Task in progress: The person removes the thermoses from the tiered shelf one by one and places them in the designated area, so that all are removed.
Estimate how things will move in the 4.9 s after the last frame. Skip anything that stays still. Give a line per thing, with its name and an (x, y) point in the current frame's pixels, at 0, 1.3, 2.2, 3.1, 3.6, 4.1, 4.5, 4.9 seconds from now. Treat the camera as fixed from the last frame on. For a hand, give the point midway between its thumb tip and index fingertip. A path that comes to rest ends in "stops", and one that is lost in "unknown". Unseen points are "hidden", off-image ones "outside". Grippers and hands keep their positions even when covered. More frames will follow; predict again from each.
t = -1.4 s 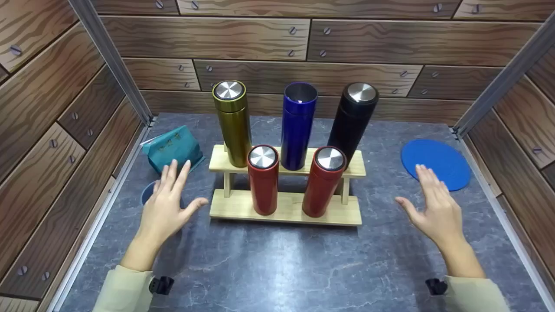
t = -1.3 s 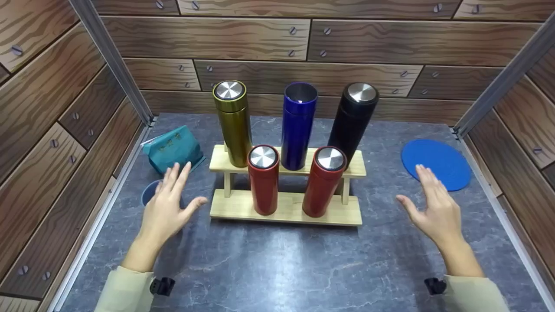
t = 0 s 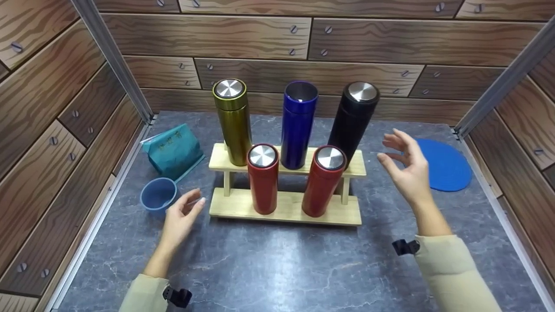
black thermos: (352, 123) (352, 122) (374, 132) (413, 149) (415, 168) (396, 179) (389, 181) (390, 183)
left hand: (213, 198) (223, 211) stops
right hand: (390, 148) (362, 121) (387, 126) (429, 145) (429, 163) (410, 173) (404, 175) (406, 177)

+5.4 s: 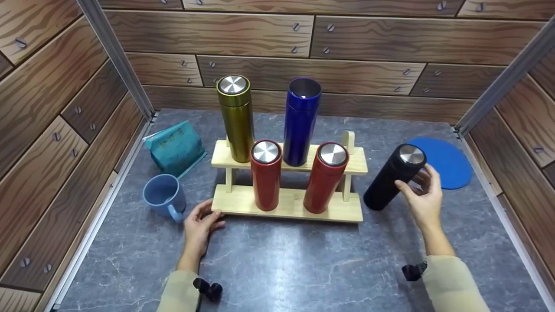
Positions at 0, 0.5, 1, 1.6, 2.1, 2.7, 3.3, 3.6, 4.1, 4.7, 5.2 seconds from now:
blue thermos: (300, 122) (300, 122) (300, 122) (300, 122) (300, 122) (300, 122) (300, 122) (300, 122) (300, 123) (298, 124) (317, 119)
right hand: (413, 176) (431, 177) (444, 178) (434, 164) (409, 143) (373, 113) (339, 107) (332, 106) (319, 103) (312, 104) (333, 98)

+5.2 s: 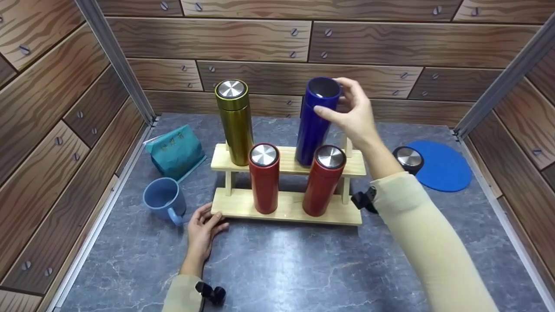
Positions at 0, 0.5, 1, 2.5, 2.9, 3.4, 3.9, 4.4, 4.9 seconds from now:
blue thermos: (315, 122) (338, 124) (356, 131) (392, 171) (397, 187) (411, 197) (423, 200) (424, 192) (419, 185)
right hand: (330, 102) (354, 105) (374, 109) (416, 155) (425, 170) (439, 185) (450, 189) (451, 180) (446, 174)

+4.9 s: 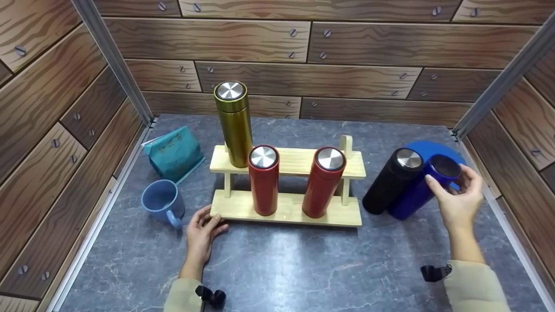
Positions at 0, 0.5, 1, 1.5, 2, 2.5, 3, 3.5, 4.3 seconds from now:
right hand: (446, 175) (442, 175) (448, 179) (459, 185) (457, 184) (438, 175) (414, 159) (377, 148) (322, 139)

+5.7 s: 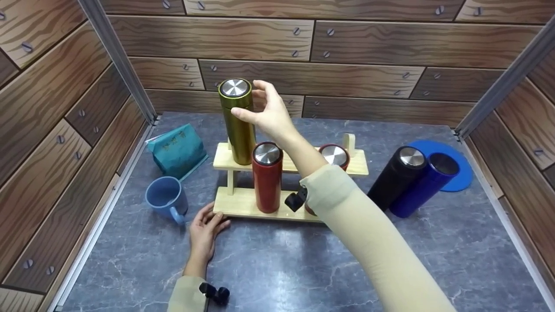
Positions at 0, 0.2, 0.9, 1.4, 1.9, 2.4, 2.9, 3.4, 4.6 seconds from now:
olive-gold thermos: (239, 123) (240, 123) (243, 124) (265, 118) (289, 115) (314, 114) (337, 119) (356, 130) (380, 176)
right hand: (253, 102) (249, 101) (246, 104) (269, 97) (295, 93) (324, 92) (350, 96) (370, 108) (398, 159)

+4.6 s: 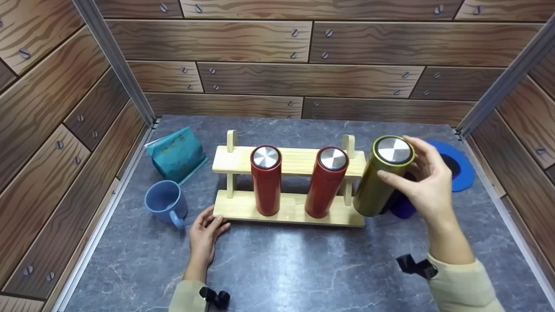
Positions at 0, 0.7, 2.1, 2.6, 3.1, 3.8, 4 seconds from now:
olive-gold thermos: (381, 177) (402, 197) (460, 211) (460, 197) (455, 193) stops
right hand: (398, 161) (423, 183) (488, 198) (487, 185) (483, 179) (477, 176) (477, 177)

